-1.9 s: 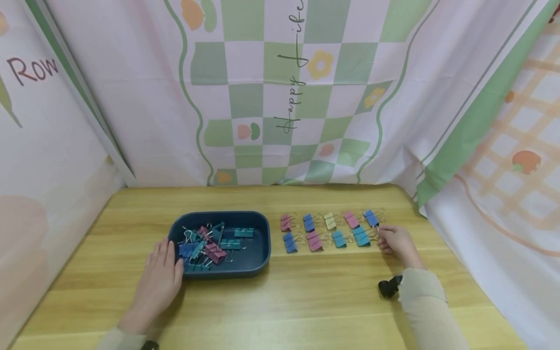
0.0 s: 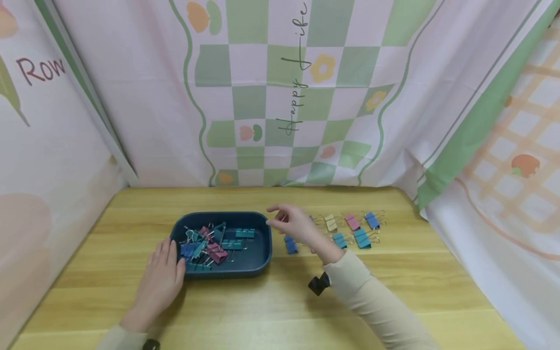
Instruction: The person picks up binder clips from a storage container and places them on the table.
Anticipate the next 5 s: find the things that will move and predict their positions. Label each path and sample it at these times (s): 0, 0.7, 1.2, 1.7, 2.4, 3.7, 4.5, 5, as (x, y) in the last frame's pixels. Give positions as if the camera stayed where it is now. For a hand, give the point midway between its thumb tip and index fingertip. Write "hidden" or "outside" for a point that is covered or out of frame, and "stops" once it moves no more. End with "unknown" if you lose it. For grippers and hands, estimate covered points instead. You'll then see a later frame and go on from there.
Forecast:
teal binder clip: (245, 233) (245, 233) (240, 233) (242, 239) (257, 226) (331, 209) (377, 218) (385, 230)
right hand: (278, 217) (256, 228) (253, 233) (254, 233) (269, 217) (348, 195) (400, 206) (409, 222)

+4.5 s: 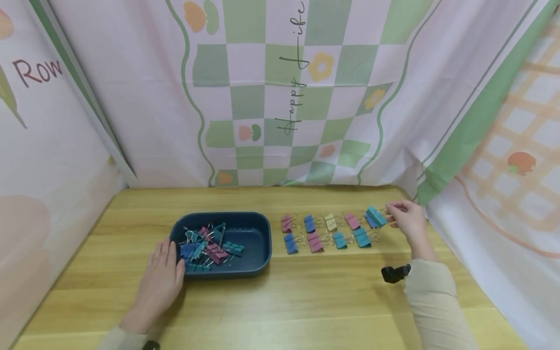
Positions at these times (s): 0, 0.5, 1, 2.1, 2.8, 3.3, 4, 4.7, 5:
teal binder clip: (376, 217) (385, 229) (385, 235) stops
right hand: (400, 204) (409, 221) (410, 230) (418, 217) (351, 192) (292, 209) (247, 239) (238, 252) (239, 255)

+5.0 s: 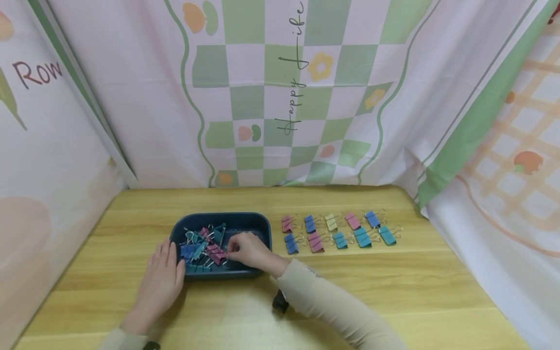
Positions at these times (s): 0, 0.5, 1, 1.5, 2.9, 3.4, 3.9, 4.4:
teal binder clip: (234, 253) (234, 255) (239, 249) (258, 240) (295, 262) stops
right hand: (239, 255) (244, 249) (258, 233) (277, 224) (318, 255) (322, 260) (324, 260) (319, 239)

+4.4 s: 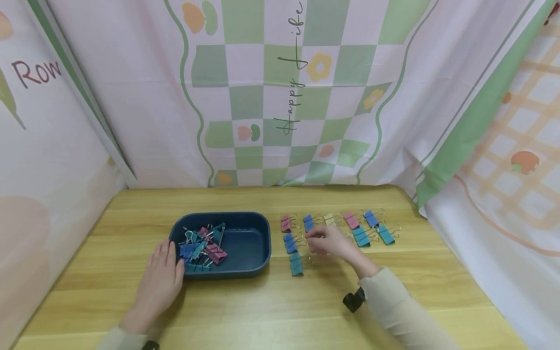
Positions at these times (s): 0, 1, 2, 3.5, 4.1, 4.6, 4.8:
teal binder clip: (218, 232) (218, 232) (218, 232) (227, 240) (236, 232) (257, 227) (263, 229)
right hand: (318, 239) (245, 239) (229, 252) (252, 239) (266, 229) (285, 222) (292, 222)

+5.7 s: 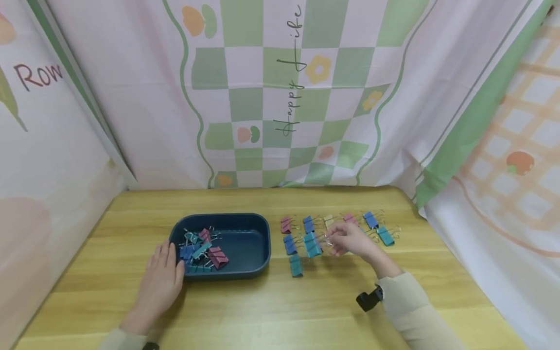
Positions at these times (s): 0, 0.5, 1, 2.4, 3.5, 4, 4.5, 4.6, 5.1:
teal binder clip: (312, 245) (319, 258) (321, 262) stops
right hand: (340, 238) (347, 251) (347, 257) (330, 223) (240, 233) (223, 254) (216, 258) (215, 258) (222, 257)

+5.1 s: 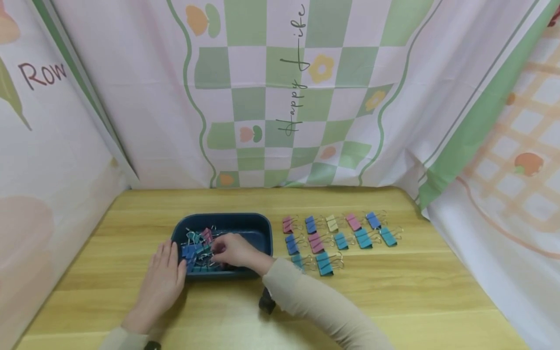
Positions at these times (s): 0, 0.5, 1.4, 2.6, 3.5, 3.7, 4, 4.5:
pink binder clip: (220, 259) (230, 256) (247, 240) (314, 231) (350, 255) stops
right hand: (223, 257) (236, 244) (263, 225) (337, 221) (372, 244) (374, 249) (376, 253) (377, 254)

